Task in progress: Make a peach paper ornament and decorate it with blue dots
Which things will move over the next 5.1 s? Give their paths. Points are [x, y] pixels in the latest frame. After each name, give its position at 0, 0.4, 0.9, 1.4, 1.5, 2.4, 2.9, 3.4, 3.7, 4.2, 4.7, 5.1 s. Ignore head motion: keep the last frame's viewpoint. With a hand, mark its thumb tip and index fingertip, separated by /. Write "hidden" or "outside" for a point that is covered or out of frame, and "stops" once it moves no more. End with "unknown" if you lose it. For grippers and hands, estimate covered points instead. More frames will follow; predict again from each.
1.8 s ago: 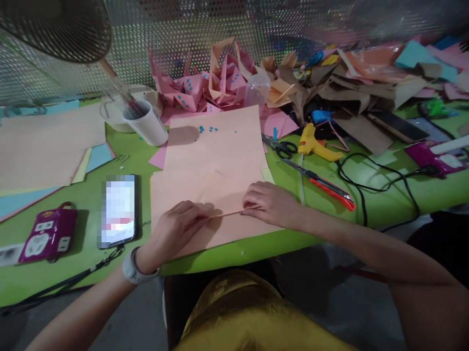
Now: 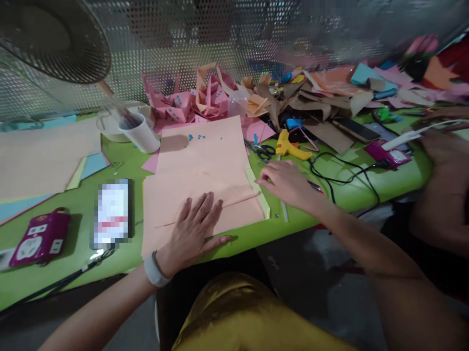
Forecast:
folded peach paper triangle: [208, 193] [207, 194] [205, 199] [207, 199] [209, 198] [198, 194] [200, 172] [189, 151] [183, 155] [185, 151] [181, 150] [180, 150]
left hand: [226, 238]/[225, 202] [224, 237]/[224, 203] [226, 239]/[224, 202] [203, 253]/[199, 209] [200, 254]/[197, 210] [199, 221]/[198, 233] [201, 180]/[208, 189] [193, 169]/[199, 171] [189, 170]/[197, 175] [182, 169]/[186, 171] [184, 169]/[187, 169] [182, 169]/[186, 175]
right hand: [248, 185]/[255, 186] [219, 242]/[217, 199] [224, 241]/[221, 200] [229, 240]/[226, 197] [237, 235]/[235, 193] [223, 204]/[222, 204] [214, 191]/[212, 190] [202, 176]/[204, 175] [200, 177]/[204, 179] [202, 178]/[210, 146] [207, 165]/[222, 173] [208, 163]/[222, 170]

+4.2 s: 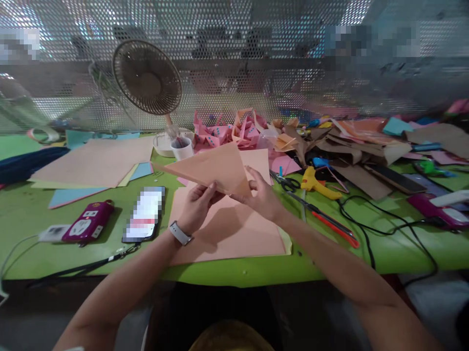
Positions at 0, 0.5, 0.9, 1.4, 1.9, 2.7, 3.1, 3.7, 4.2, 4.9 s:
folded peach paper triangle: [221, 171] [218, 169] [218, 169] [233, 168] [228, 201] stops
left hand: [217, 185]/[219, 187] [218, 185]/[219, 186] [217, 184]/[218, 191] [189, 175]/[190, 178] [213, 221]/[214, 212] [213, 222]/[213, 225] [211, 223]/[221, 220] [220, 217]/[218, 220] [223, 216]/[216, 221] [225, 217]/[218, 222]
right hand: [230, 196]/[241, 169] [238, 185]/[249, 196] [239, 183]/[250, 192] [258, 179]/[270, 187] [249, 205]/[255, 204] [242, 218]/[244, 221] [246, 219]/[244, 224] [236, 218]/[241, 218] stops

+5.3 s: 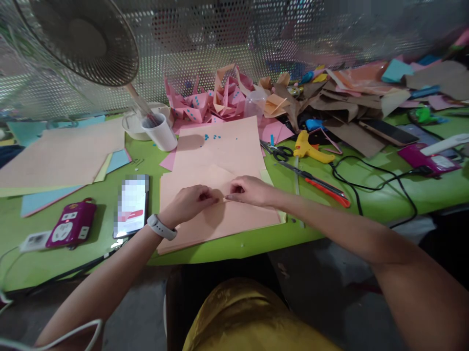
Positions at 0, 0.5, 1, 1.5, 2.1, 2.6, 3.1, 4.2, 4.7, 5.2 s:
left hand: [216, 199]/[212, 203] [216, 199]/[210, 203] [216, 199]/[205, 204] [188, 202]/[175, 209] [238, 238]/[226, 197] stops
right hand: [226, 199]/[232, 198] [227, 198]/[233, 198] [227, 198]/[232, 198] [228, 199]/[233, 198] [227, 198]/[233, 199] [227, 198]/[232, 198] [227, 199]/[232, 198] [224, 228]/[223, 195] [241, 222]/[240, 192] [247, 197]/[250, 191]

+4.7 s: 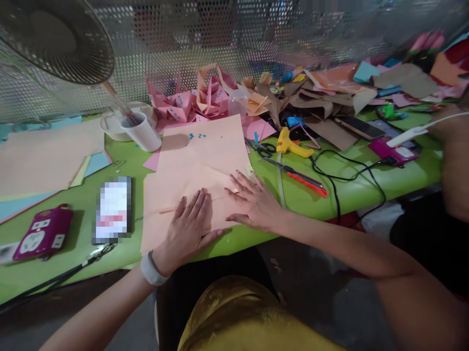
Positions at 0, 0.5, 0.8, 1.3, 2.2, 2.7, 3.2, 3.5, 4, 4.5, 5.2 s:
folded peach paper triangle: [205, 185] [205, 185] [205, 185] [205, 184] [206, 184] [207, 185] [204, 185] [205, 184] [200, 188] [197, 192] [199, 192]
left hand: [224, 232]/[213, 195] [224, 232]/[213, 196] [223, 232]/[213, 195] [224, 232]/[214, 195] [224, 231]/[218, 195] [224, 232]/[217, 197] [224, 232]/[216, 198] [224, 232]/[215, 198] [226, 234]/[215, 199] [206, 244]/[192, 202] [178, 244]/[164, 206]
right hand: [227, 219]/[225, 189] [232, 194]/[236, 188] [232, 196]/[237, 192] [238, 191]/[248, 191] [235, 189]/[246, 190] [239, 187]/[251, 188] [220, 224]/[217, 194] [235, 222]/[233, 187] [221, 221]/[214, 192] [220, 228]/[207, 193] [239, 218]/[233, 183]

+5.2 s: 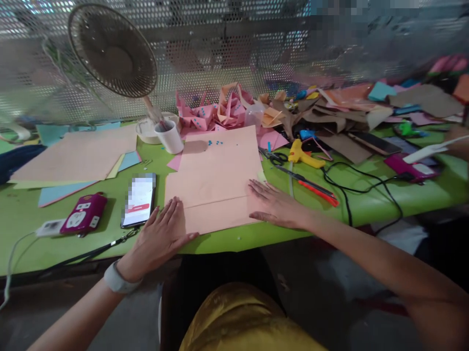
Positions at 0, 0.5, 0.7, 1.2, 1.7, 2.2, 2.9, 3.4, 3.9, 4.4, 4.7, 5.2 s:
folded peach paper triangle: [215, 190] [219, 188] [216, 188] [215, 188] [216, 183] [217, 182] [219, 183] [219, 181] [219, 183] [217, 185] [218, 182] [218, 181]
left hand: [194, 235]/[184, 200] [230, 233]/[221, 196] [208, 236]/[200, 198] [201, 212]/[200, 199] [202, 202]/[209, 201] [205, 192]/[206, 195] [203, 201]/[208, 199] [202, 195]/[207, 195] [204, 194]/[195, 199] [189, 193]/[176, 201] [222, 203]/[216, 179] [243, 220]/[227, 186]
right hand: [251, 217]/[246, 186] [230, 222]/[225, 194] [240, 220]/[234, 192] [242, 199]/[236, 195] [236, 194]/[232, 196] [231, 191]/[233, 191] [238, 194]/[237, 198] [236, 190]/[237, 194] stops

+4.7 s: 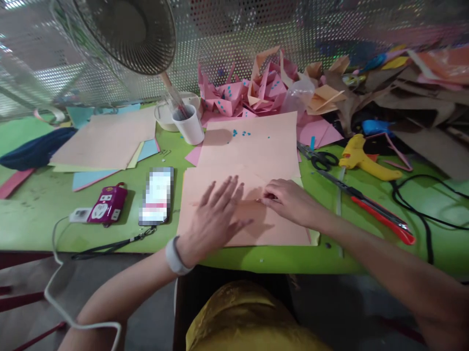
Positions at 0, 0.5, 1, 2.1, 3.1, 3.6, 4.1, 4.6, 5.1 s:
left hand: [246, 218]/[240, 186] [269, 240]/[252, 192] [267, 235]/[256, 192] [263, 230]/[258, 195] [249, 241]/[232, 195] [219, 239]/[204, 197] [211, 224]/[204, 192] [245, 206]/[230, 209] [250, 215]/[232, 210]
right hand: [261, 198]/[264, 202] [259, 200]/[264, 202] [263, 197]/[276, 199] [262, 238]/[270, 193] [254, 235]/[254, 193] [256, 235]/[260, 189] [282, 214]/[294, 188] [242, 205]/[258, 206] [246, 212]/[264, 207]

